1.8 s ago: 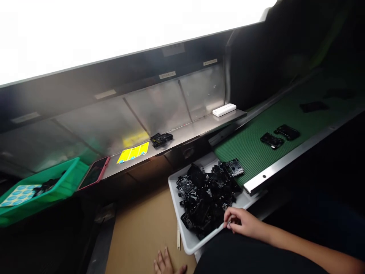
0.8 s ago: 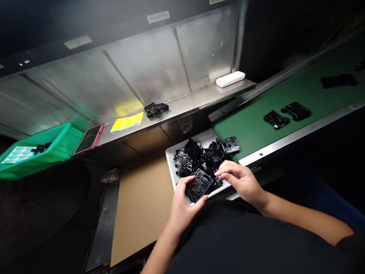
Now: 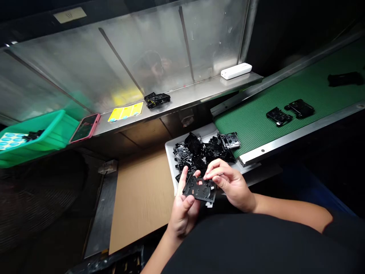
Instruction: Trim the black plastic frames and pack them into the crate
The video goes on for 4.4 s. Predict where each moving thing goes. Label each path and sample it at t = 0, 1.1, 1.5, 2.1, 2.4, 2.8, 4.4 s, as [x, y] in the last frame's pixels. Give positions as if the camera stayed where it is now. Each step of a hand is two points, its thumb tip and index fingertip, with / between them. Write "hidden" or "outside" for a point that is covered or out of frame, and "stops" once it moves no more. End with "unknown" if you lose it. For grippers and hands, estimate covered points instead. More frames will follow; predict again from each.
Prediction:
small metal trimming blade: [209, 179] [212, 173] [208, 175] [207, 178] [217, 162] [217, 166] [209, 206]
black plastic frame: [200, 188] [205, 194] [204, 192] [205, 191] [168, 189] [153, 191] [155, 201]
black plastic frame: hidden hidden hidden hidden [193, 177] [193, 177] [205, 216]
left hand: [191, 194]/[186, 169] [191, 179]/[200, 174] [191, 177]/[199, 173] [193, 176]/[200, 172] [163, 181]/[164, 179] [159, 180]/[154, 177] [187, 186]/[206, 191]
right hand: [214, 179]/[207, 181] [212, 173]/[208, 178] [207, 175]/[206, 180] [205, 177]/[203, 182] [218, 163]/[212, 163] [216, 169]/[212, 164] [209, 207]/[207, 206]

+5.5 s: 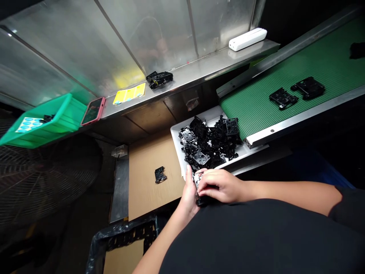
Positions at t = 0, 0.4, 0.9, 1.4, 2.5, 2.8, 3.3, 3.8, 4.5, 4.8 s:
small metal trimming blade: hidden [215, 163] [218, 161] [229, 158] [225, 161] [226, 160] [216, 159] [201, 158] [171, 171] [165, 178]
black plastic frame: [200, 188] [166, 176] [158, 171] stops
black plastic frame: [201, 158] [201, 158] [200, 157] [197, 160] [167, 164] [164, 158] [163, 161] stops
black plastic frame: hidden hidden hidden hidden hidden [200, 158] [193, 156] [168, 167] [140, 185] [139, 183]
left hand: [194, 164]/[205, 171] [163, 164]/[165, 166] [201, 168]/[197, 152] [189, 148]/[203, 149] [172, 160]/[170, 162] [172, 156]/[168, 150] [199, 167]/[200, 153] [183, 164]/[190, 160] [160, 169]/[176, 171] [154, 167]/[177, 166]
right hand: [200, 193]/[201, 195] [214, 159]/[214, 161] [217, 157]/[218, 160] [232, 157]/[231, 157] [225, 160]/[225, 161] [227, 159]/[227, 160] [216, 156]/[217, 158] [203, 153]/[204, 156] [171, 168]/[174, 168] [162, 180]/[165, 181]

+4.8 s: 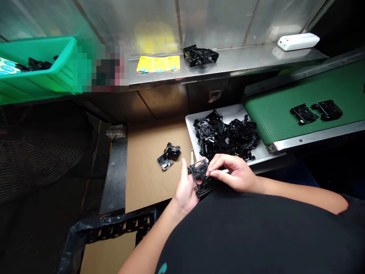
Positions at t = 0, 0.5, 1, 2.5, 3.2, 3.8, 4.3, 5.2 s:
small metal trimming blade: [213, 173] [221, 161] [237, 159] [231, 163] [241, 157] [243, 157] [236, 159] [218, 172]
black plastic frame: [201, 176] [188, 164] [186, 150] stops
black plastic frame: hidden [212, 157] [212, 157] [218, 175] [173, 168] stops
black plastic frame: hidden hidden hidden [214, 149] [210, 149] [214, 143] [211, 165] [214, 171]
left hand: [185, 157]/[207, 160] [184, 153]/[184, 155] [202, 160]/[208, 156] [203, 156]/[214, 171] [204, 152]/[206, 146] [219, 144]/[216, 141] [197, 150]/[211, 147] [200, 154]/[214, 153]
right hand: [212, 175]/[212, 175] [224, 160]/[223, 161] [239, 158]/[238, 159] [232, 162]/[232, 162] [242, 156]/[241, 156] [246, 154]/[245, 155] [238, 157]/[237, 157] [216, 174]/[215, 174]

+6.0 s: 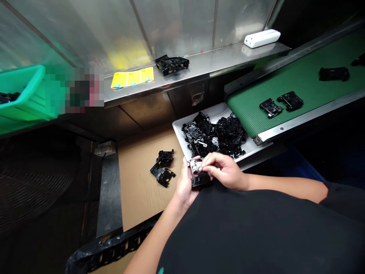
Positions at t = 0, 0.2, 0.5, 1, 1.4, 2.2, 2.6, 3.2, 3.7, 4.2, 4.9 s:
small metal trimming blade: [204, 168] [221, 151] [223, 152] [230, 151] [231, 149] [212, 170] [205, 176] [200, 181] [206, 167] [221, 158] [222, 157]
black plastic frame: [199, 173] [167, 159] [169, 155] [165, 160] [165, 160] [165, 160] [165, 160] [165, 160] hidden hidden hidden
black plastic frame: hidden hidden [202, 142] [205, 140] [205, 151] [205, 174] [198, 176] [196, 179] [182, 169] [168, 156] [168, 156]
black plastic frame: hidden hidden hidden hidden hidden hidden hidden hidden [198, 150] [193, 145] [194, 158]
left hand: [187, 158]/[200, 157] [174, 156]/[170, 152] [178, 151]/[171, 145] [211, 138]/[208, 137] [192, 145]/[201, 142] [187, 153]/[209, 151] [186, 155]/[206, 154] [185, 158]/[204, 157] [180, 155]/[182, 152] [194, 147]/[190, 145] [191, 154]/[192, 151]
right hand: [205, 168]/[205, 169] [223, 149]/[222, 150] [225, 149]/[225, 151] [231, 147]/[230, 150] [232, 145]/[232, 148] [209, 172]/[209, 171] [199, 179]/[199, 180] [196, 184]/[198, 186] [206, 168]/[206, 170] [221, 158]/[221, 159] [223, 155]/[222, 156]

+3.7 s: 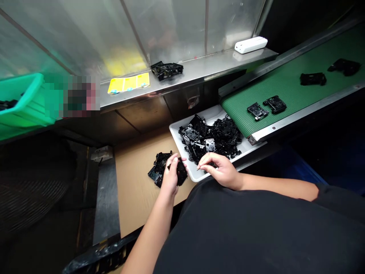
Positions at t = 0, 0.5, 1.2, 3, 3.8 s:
small metal trimming blade: [201, 167] [216, 158] [217, 157] [210, 158] [219, 155]
black plastic frame: [179, 170] [164, 159] stops
black plastic frame: [193, 151] [189, 147] [189, 159] [171, 159] [168, 176]
left hand: [177, 157]/[179, 154] [191, 149]/[187, 147] [187, 156]/[188, 153] [175, 157]/[171, 155] [203, 152]/[200, 144]
right hand: [201, 168]/[201, 170] [215, 158]/[216, 159] [217, 155]/[217, 156] [211, 158]/[211, 159] [220, 153]/[219, 155]

